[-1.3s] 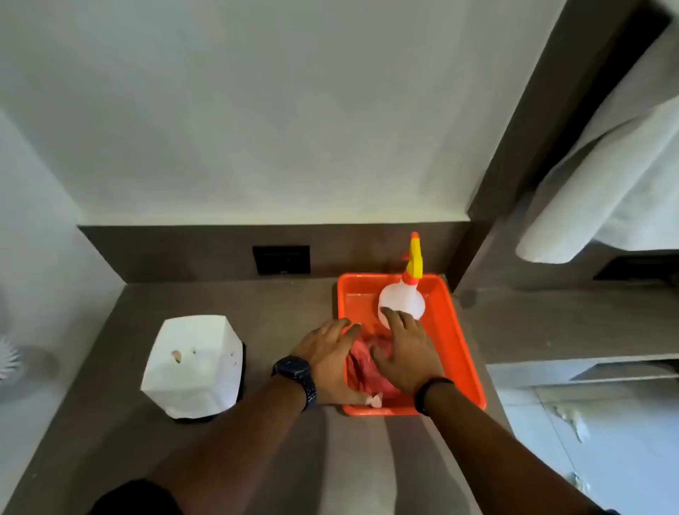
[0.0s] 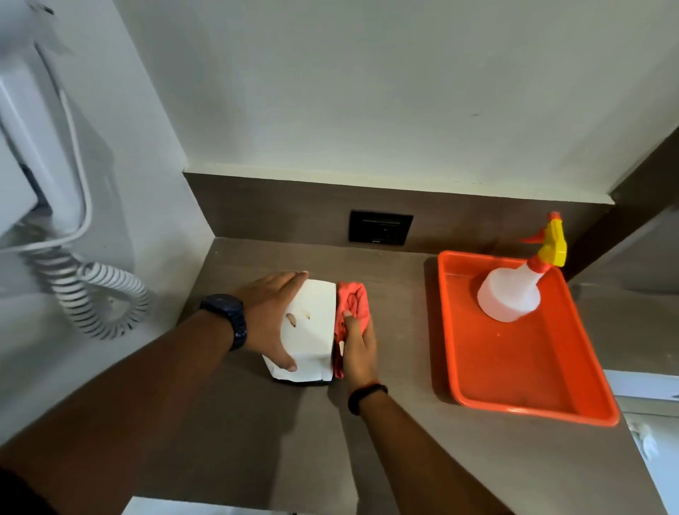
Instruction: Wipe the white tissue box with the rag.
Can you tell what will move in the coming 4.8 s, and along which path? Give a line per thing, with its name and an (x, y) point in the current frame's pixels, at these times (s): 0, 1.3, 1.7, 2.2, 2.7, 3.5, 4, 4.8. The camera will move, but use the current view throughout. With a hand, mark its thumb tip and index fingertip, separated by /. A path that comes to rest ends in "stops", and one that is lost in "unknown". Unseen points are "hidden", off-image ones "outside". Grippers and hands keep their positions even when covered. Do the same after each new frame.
red rag: (351, 313) (345, 290) (341, 293) (336, 276) (307, 285) (320, 273) (396, 299) (385, 311)
white tissue box: (304, 331) (305, 332) (306, 326) (302, 317) (297, 325) (304, 319) (332, 305) (312, 319)
left hand: (295, 370)/(305, 269) (304, 363)/(309, 274) (308, 354)/(312, 276) (306, 345)/(288, 239) (304, 347)/(279, 237) (306, 342)/(282, 238) (354, 333)/(298, 242) (317, 350)/(333, 259)
right hand: (345, 317)/(347, 303) (341, 285)/(335, 280) (338, 287)/(337, 279) (338, 264)/(336, 252) (293, 306)/(300, 281) (310, 280)/(307, 258) (402, 274)/(409, 268) (387, 294)/(392, 278)

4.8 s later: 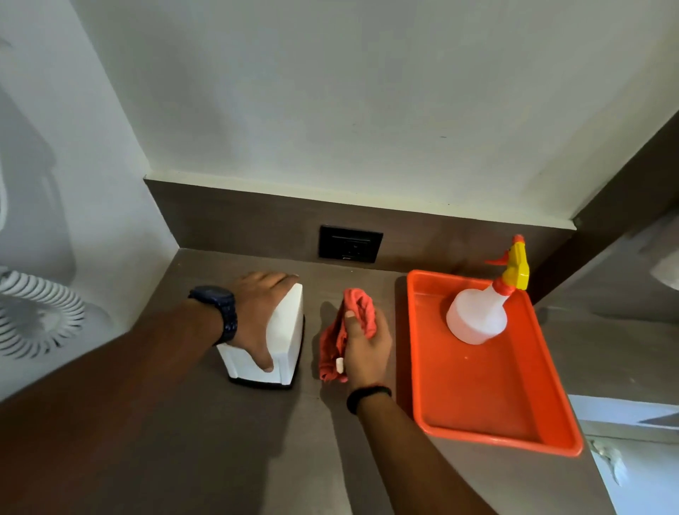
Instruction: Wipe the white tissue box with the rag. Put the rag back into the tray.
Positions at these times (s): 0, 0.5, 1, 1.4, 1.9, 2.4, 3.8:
red rag: (346, 331) (306, 339) (308, 334) (309, 325) (308, 326) (308, 320) (465, 377)
left hand: (271, 372)/(296, 275) (277, 370)/(294, 279) (277, 370)/(294, 284) (277, 371)/(296, 282) (276, 371)/(298, 280) (277, 370)/(298, 281) (454, 431)/(443, 331)
right hand: (349, 313)/(356, 296) (298, 325)/(303, 308) (304, 319)/(302, 305) (307, 312)/(310, 301) (309, 311)/(309, 302) (306, 303)/(306, 294) (426, 376)/(431, 348)

